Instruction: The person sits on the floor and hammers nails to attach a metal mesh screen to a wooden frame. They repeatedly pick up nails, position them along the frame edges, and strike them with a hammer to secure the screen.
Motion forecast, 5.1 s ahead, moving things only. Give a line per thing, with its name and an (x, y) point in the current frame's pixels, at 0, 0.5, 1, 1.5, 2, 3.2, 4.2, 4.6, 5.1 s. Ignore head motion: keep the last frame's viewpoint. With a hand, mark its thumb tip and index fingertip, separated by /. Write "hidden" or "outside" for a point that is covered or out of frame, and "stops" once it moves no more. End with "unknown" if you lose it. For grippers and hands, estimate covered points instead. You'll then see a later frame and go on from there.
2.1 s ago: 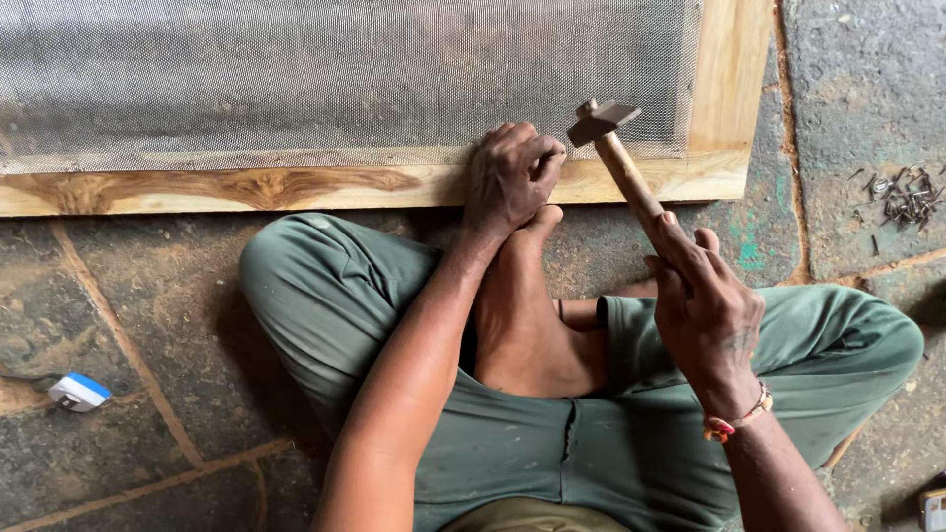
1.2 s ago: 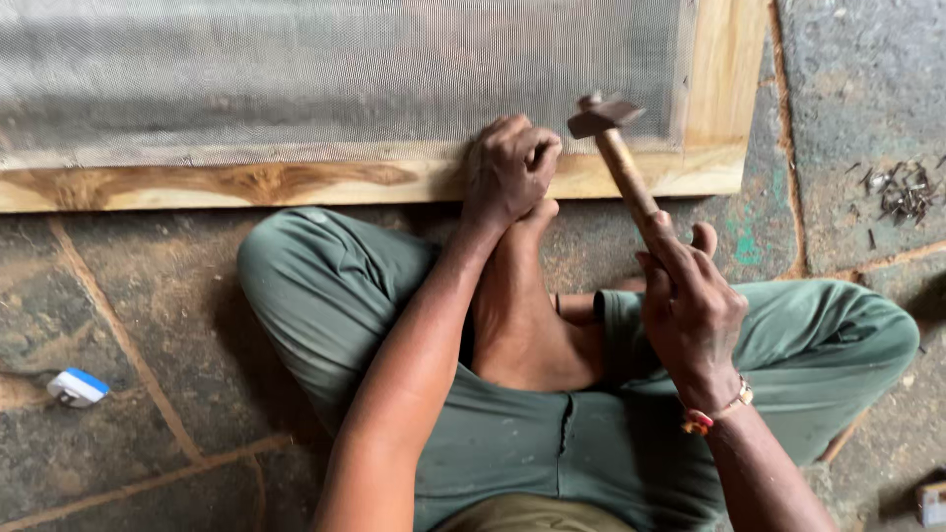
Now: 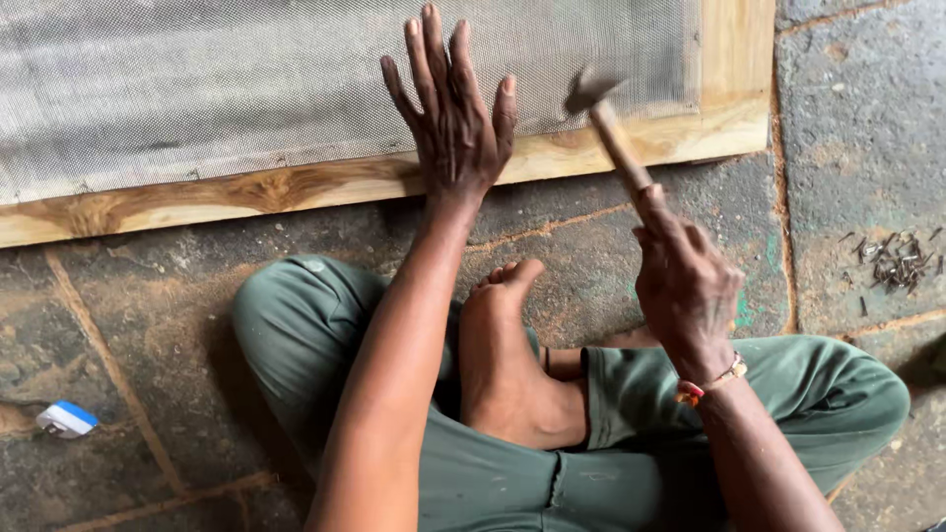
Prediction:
hammer with wooden handle: (639, 180) (682, 172) (679, 173) (691, 158) (682, 168) (674, 258) (627, 357) stops
wooden frame with metal mesh screen: (355, 62) (330, 76) stops
left hand: (506, 77)/(456, 22) (510, 75)/(458, 26) (510, 77)/(457, 32) (512, 74)/(457, 28) (512, 73)/(456, 26) (512, 77)/(456, 33) (413, 141)/(368, 111) (403, 141)/(349, 113) (411, 139)/(351, 106)
right hand: (650, 232)/(662, 191) (671, 218)/(674, 202) (686, 220)/(687, 181) (699, 183)/(684, 139) (692, 193)/(675, 157) (671, 301)/(672, 257) (907, 277)/(908, 275) (883, 297)/(888, 290) (864, 294)/(879, 304)

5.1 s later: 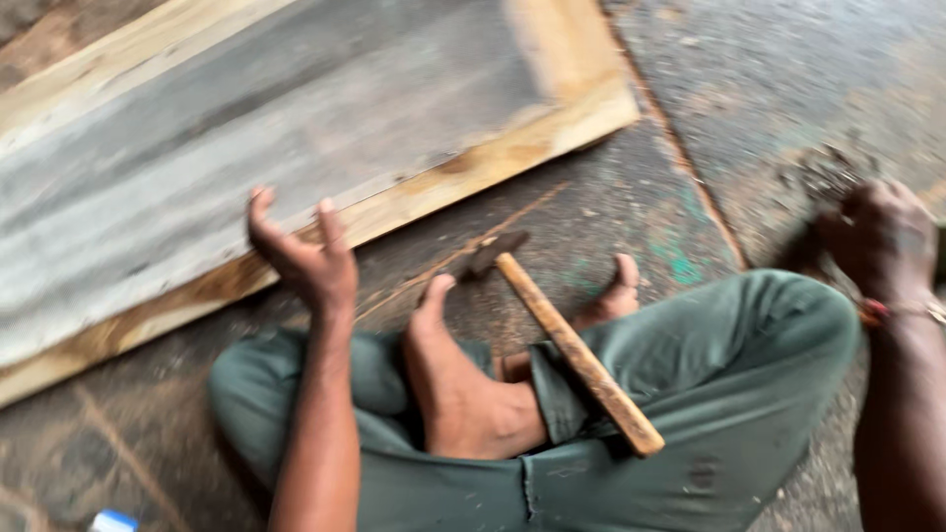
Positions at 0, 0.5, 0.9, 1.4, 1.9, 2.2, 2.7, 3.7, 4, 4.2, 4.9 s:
hammer with wooden handle: (569, 344) (569, 344) (569, 344) (569, 344) (569, 344) (569, 344) (569, 344) (569, 344) (569, 344) (569, 344) (400, 218)
small metal nail: hidden (789, 173) (495, 236) (426, 218) (364, 176) (364, 174) (366, 175) (373, 184) (374, 185) (369, 184) (367, 181)
left hand: (325, 206)/(264, 195) (370, 204)/(349, 187) (477, 249)/(482, 236) (409, 218)/(415, 218) (357, 175)/(348, 190) (357, 173)/(350, 190) (361, 172)/(355, 179) (358, 176)/(358, 189) stops
right hand: (832, 214)/(850, 220) (791, 179)/(798, 166) (512, 244)/(507, 214) (555, 233)/(550, 217) (560, 227)/(570, 221) (458, 206)/(467, 196) (383, 193)/(378, 184) (389, 194)/(391, 196) (396, 202)/(385, 197) (472, 247)/(474, 223) (416, 230)/(402, 182)

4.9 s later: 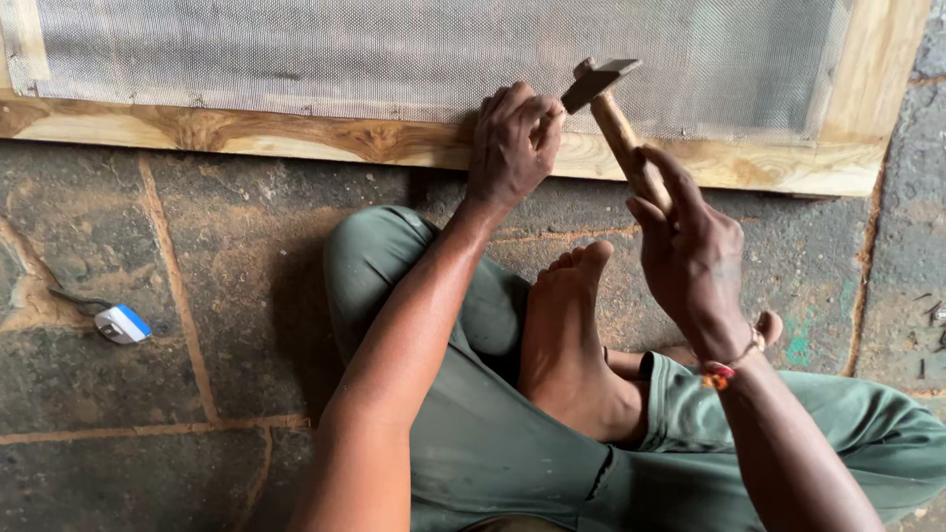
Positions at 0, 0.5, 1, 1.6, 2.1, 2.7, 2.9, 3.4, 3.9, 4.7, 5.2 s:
hammer with wooden handle: (650, 185) (650, 181) (656, 186) (674, 129) (663, 140) (669, 151) (676, 147) (670, 143) (671, 144) (655, 180) (658, 321)
left hand: (557, 113)/(550, 114) (556, 117)/(548, 119) (533, 92)/(530, 76) (504, 53)/(472, 5) (506, 52)/(476, 7) (509, 53)/(475, 7) (509, 53)/(470, 7) (510, 53)/(472, 8) (512, 53)/(472, 7) (511, 59)/(484, 15) (546, 58)/outside
right hand: (635, 200)/(656, 147) (636, 192)/(650, 145) (642, 196)/(661, 147) (665, 169)/(670, 133) (655, 176)/(673, 128) (665, 184)/(660, 143) (670, 170)/(667, 117) (674, 165)/(669, 119) (673, 167)/(671, 119) (654, 204)/(649, 163) (652, 315)/(649, 281)

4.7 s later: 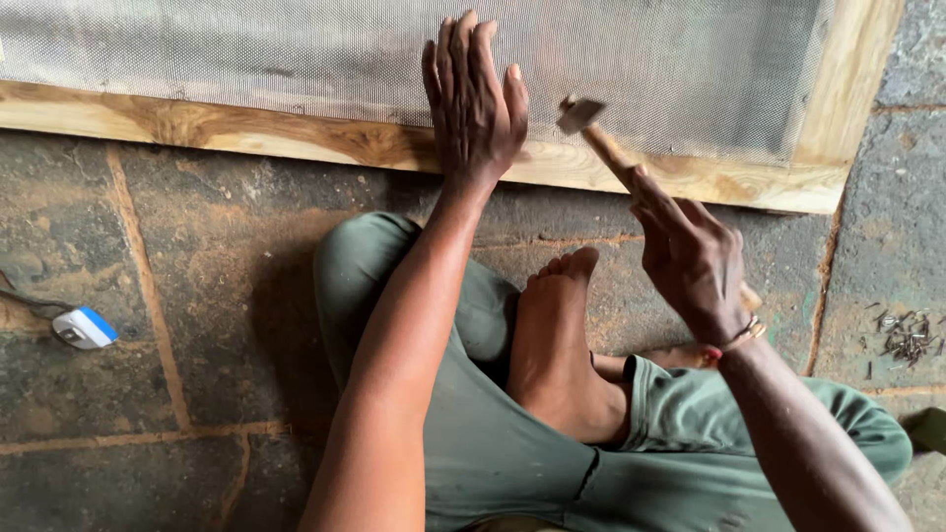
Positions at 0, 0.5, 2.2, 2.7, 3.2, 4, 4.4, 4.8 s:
hammer with wooden handle: (647, 195) (642, 328) (653, 339) stops
wooden frame with metal mesh screen: (408, 41) (408, 41) (395, 12) (562, 51) (660, 76) stops
small metal nail: hidden hidden hidden hidden hidden (671, 246) (669, 243) (661, 149)
left hand: (509, 67)/(484, 23) (541, 68)/(529, 9) unknown
right hand: (640, 215)/(639, 177) (634, 320)/(631, 287) (792, 189)/(812, 199) (938, 227)/outside (691, 293)/(689, 279) (677, 266)/(679, 250) (678, 246)/(694, 241) (684, 180)/(698, 165)

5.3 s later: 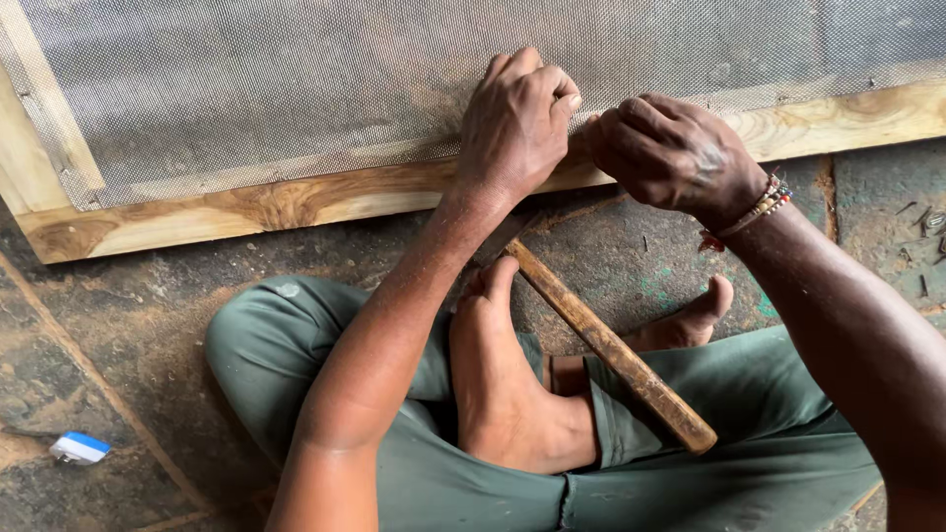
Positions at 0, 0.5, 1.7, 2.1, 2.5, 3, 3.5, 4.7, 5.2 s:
hammer with wooden handle: (599, 337) (599, 337) (599, 337) (599, 337) (651, 333) (689, 208) (698, 213) (692, 207) (713, 185)
left hand: (574, 99)/(560, 108) (570, 98)/(557, 109) (569, 109)/(557, 111) (577, 111)/(564, 115) (579, 107)/(566, 111) (576, 114)/(563, 110) (577, 114)/(560, 115) (483, 53)/outside (489, 56)/(442, 3)
right hand: (604, 136)/(585, 127) (599, 140)/(583, 130) (598, 139)/(588, 129) (582, 255)/(586, 230) (625, 345)/(631, 317) (670, 242)/(684, 175) (688, 242)/(686, 174) (684, 236)/(688, 192) (689, 224)/(713, 165)

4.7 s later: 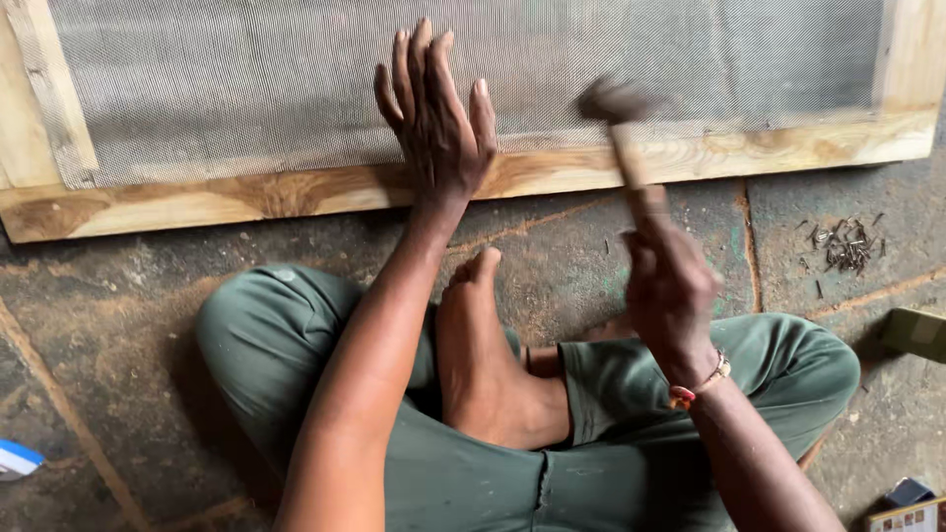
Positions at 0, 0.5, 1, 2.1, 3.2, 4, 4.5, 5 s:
hammer with wooden handle: (645, 204) (659, 185) (656, 191) (684, 236) (762, 265) (567, 383) stops
left hand: (476, 80)/(441, 34) (480, 84)/(446, 37) (480, 82)/(448, 39) (511, 113)/(504, 85) (510, 169)/(508, 163) (464, 126)/(442, 141) (465, 131)/(451, 138) (466, 128)/(455, 135)
right hand: (637, 235)/(639, 197) (640, 224)/(657, 176) (647, 216)/(649, 177) (675, 256)/(699, 202) (733, 279)/(762, 224) (545, 240)/(548, 215) (490, 154)/(475, 142) (483, 168)/(479, 158)

